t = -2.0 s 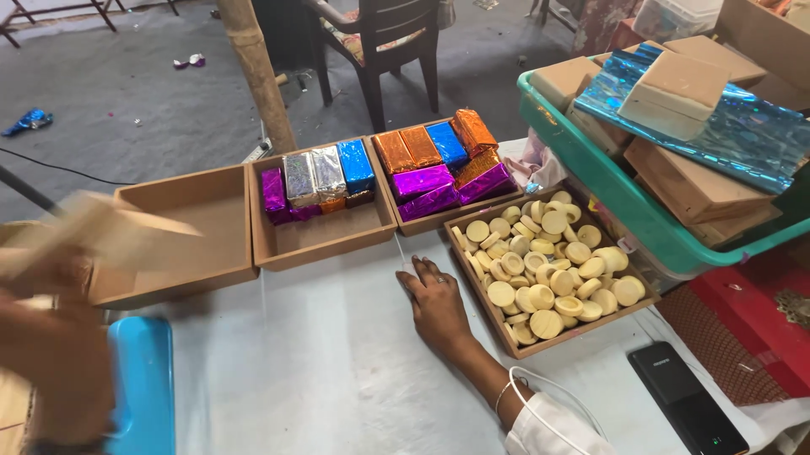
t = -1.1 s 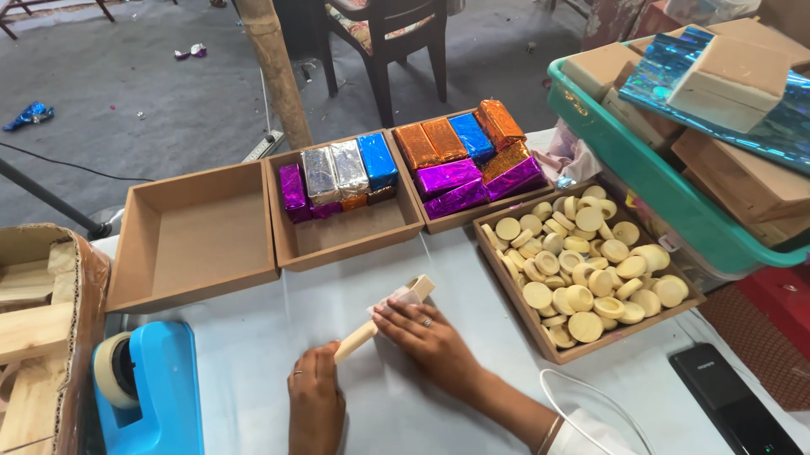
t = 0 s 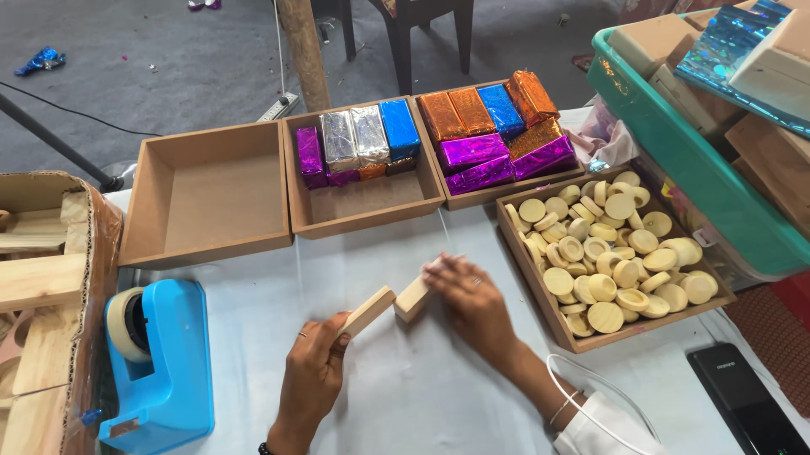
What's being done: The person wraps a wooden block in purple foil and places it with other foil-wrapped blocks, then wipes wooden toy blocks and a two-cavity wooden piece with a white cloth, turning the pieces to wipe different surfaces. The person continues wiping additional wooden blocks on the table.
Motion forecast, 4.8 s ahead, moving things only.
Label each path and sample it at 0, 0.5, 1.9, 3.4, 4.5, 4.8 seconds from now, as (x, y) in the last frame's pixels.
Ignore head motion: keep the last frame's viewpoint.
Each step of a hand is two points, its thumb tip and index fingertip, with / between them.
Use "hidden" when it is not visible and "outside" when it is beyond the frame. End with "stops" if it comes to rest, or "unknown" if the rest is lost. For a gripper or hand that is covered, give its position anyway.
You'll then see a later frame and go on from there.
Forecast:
wooden two-cavity box with swivel lid: (390, 298) (379, 302) (385, 325) (399, 315) (390, 318) (369, 328)
small white cloth: (440, 267) (420, 289) (411, 284) (422, 281) (418, 308) (408, 337)
left hand: (347, 333)/(349, 315) (350, 330)/(341, 333) (390, 355)/(357, 307) (396, 344)/(383, 309) (391, 347)/(360, 299) (365, 325)/(314, 294)
right hand: (445, 295)/(426, 276) (422, 318)/(399, 303) (418, 326)/(391, 310) (421, 312)/(403, 292) (439, 300)/(428, 301) (419, 333)/(419, 335)

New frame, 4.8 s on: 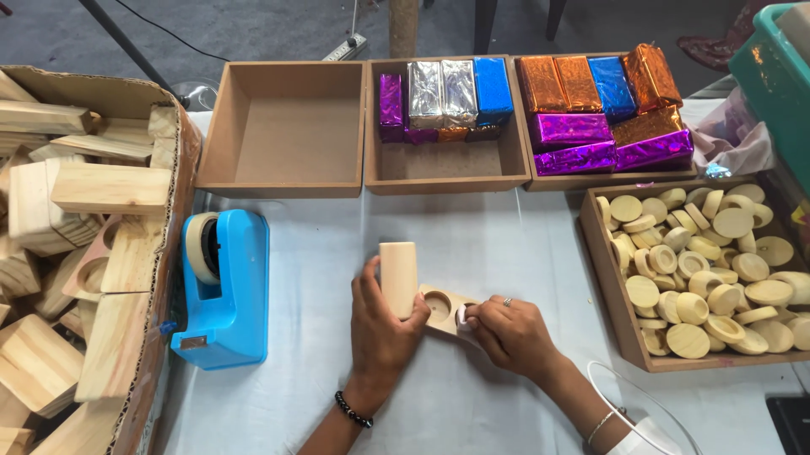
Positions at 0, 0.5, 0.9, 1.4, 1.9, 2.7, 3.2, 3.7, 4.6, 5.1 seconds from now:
wooden two-cavity box with swivel lid: (425, 301) (430, 303) (435, 311) (437, 312) (441, 328) (442, 332) (439, 333) (459, 339) (459, 339) (432, 326)
small white cloth: (463, 317) (492, 265) (479, 276) (500, 247) (479, 266) (486, 268) (490, 269) (474, 276) (476, 291) (445, 323)
left hand: (421, 297)/(373, 255) (419, 294)/(407, 279) (416, 296)/(421, 293) (404, 294)/(406, 293) (412, 311)/(416, 315) (416, 313)/(421, 318) (408, 305)/(381, 266) (471, 304)/(445, 283) (463, 306)/(460, 286) (446, 347)/(432, 305)
right hand: (475, 316)/(475, 317) (511, 292)/(506, 248) (495, 294)/(487, 270) (488, 289)/(491, 279) (491, 277)/(481, 270) (472, 245)/(461, 209) (497, 279)/(506, 257) (482, 293)/(488, 261) (484, 300)/(481, 288) (458, 345)/(445, 334)

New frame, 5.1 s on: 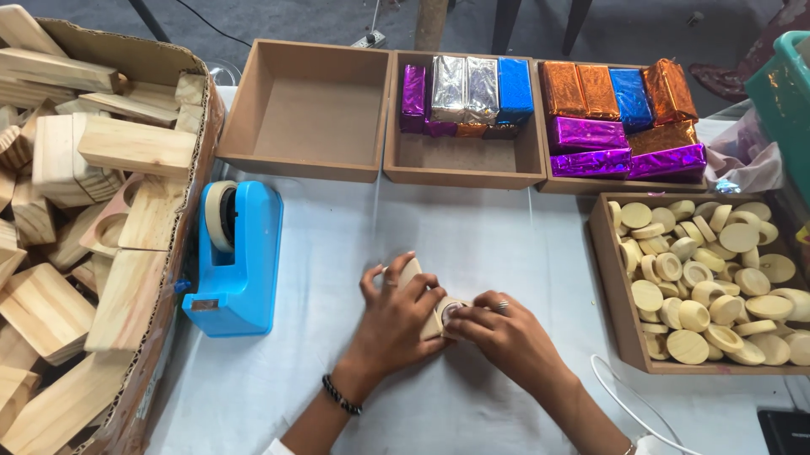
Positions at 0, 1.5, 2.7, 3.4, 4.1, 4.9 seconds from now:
wooden two-cavity box with swivel lid: (440, 315) (436, 300) (463, 299) (462, 299) (445, 296) (440, 294)
small white cloth: (452, 313) (485, 299) (463, 333) (465, 327) (484, 303) (484, 287)
left hand: (450, 338)/(440, 296) (438, 328)/(420, 281) (446, 327)/(447, 285) (448, 327)/(447, 284) (445, 320)/(428, 274) (447, 318)/(423, 270)
right hand: (463, 336)/(451, 324) (479, 310)/(473, 284) (454, 329)/(473, 333) (459, 328)/(472, 327) (479, 315)/(488, 303) (496, 303)/(487, 284)

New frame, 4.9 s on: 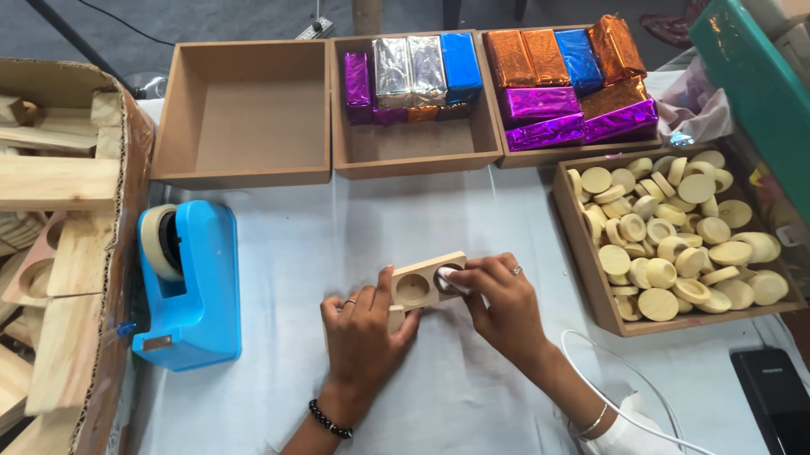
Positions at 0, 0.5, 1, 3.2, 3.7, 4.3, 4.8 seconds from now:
right hand: (464, 293)/(453, 275) (457, 292)/(449, 274) (459, 293)/(449, 278) (439, 299)/(442, 282) (444, 296)/(449, 281) (457, 290)/(457, 274) (459, 292)/(457, 274)

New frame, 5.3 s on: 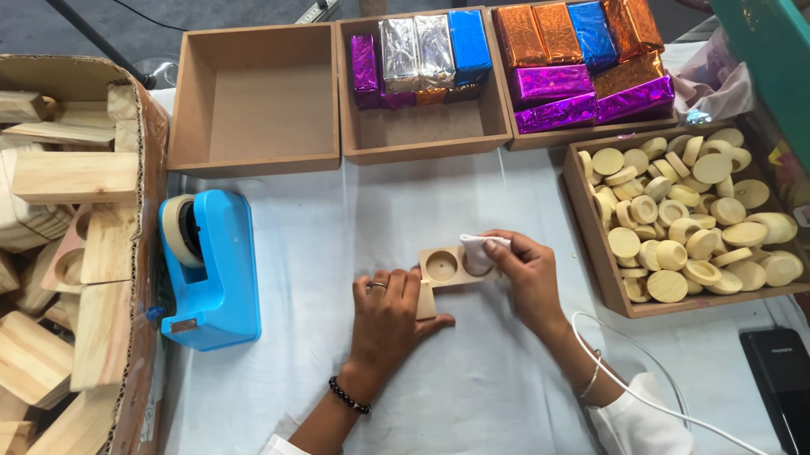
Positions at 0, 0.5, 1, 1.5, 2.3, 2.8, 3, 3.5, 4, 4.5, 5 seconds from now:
wooden two-cavity box with swivel lid: (432, 273) (439, 278) (442, 275) (441, 274) (443, 278) stops
small white cloth: (480, 249) (447, 276) (493, 235) (491, 228) (485, 247) (484, 250) (480, 267) (485, 269) (479, 252) (486, 277) (487, 251)
right hand: (487, 250)/(478, 243) (453, 273)/(451, 264) (500, 262)/(500, 252) (508, 259)/(493, 242) (491, 273)/(480, 265) (489, 273)/(477, 263) (480, 262)/(485, 265) (493, 279)/(488, 262) (485, 263)/(477, 248) (499, 274)/(483, 260) (498, 270)/(490, 254)

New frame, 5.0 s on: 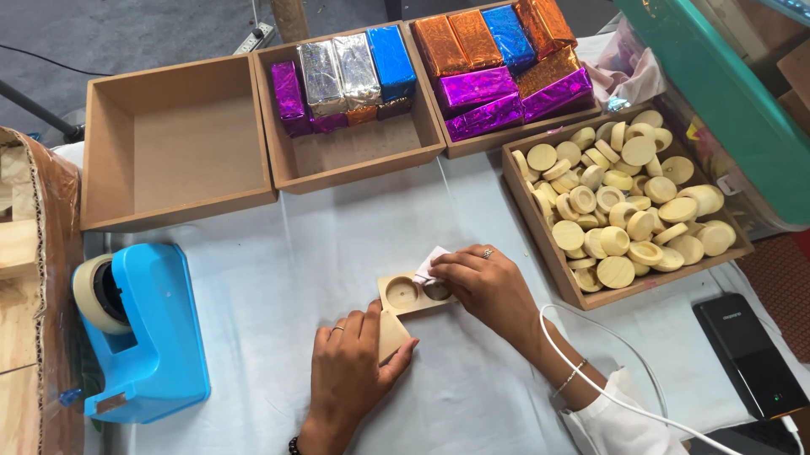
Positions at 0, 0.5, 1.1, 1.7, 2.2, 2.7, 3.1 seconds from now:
wooden two-cavity box with swivel lid: (396, 305) (404, 312) (392, 311) (403, 298) (385, 292) (403, 296) (406, 295)
small white cloth: (432, 267) (437, 274) (420, 278) (425, 279) (430, 279) (424, 296) (424, 332)
left hand: (413, 344)/(374, 305) (407, 352)/(388, 327) (395, 340)/(406, 332) (405, 349)/(391, 310) (398, 338)/(393, 313) (406, 351)/(394, 320) (398, 347)/(384, 313)
right hand: (445, 284)/(434, 270) (447, 296)/(445, 286) (435, 291)/(426, 280) (443, 281)/(444, 263) (432, 277)/(417, 279) (422, 305)/(419, 292) (415, 309)/(413, 317)

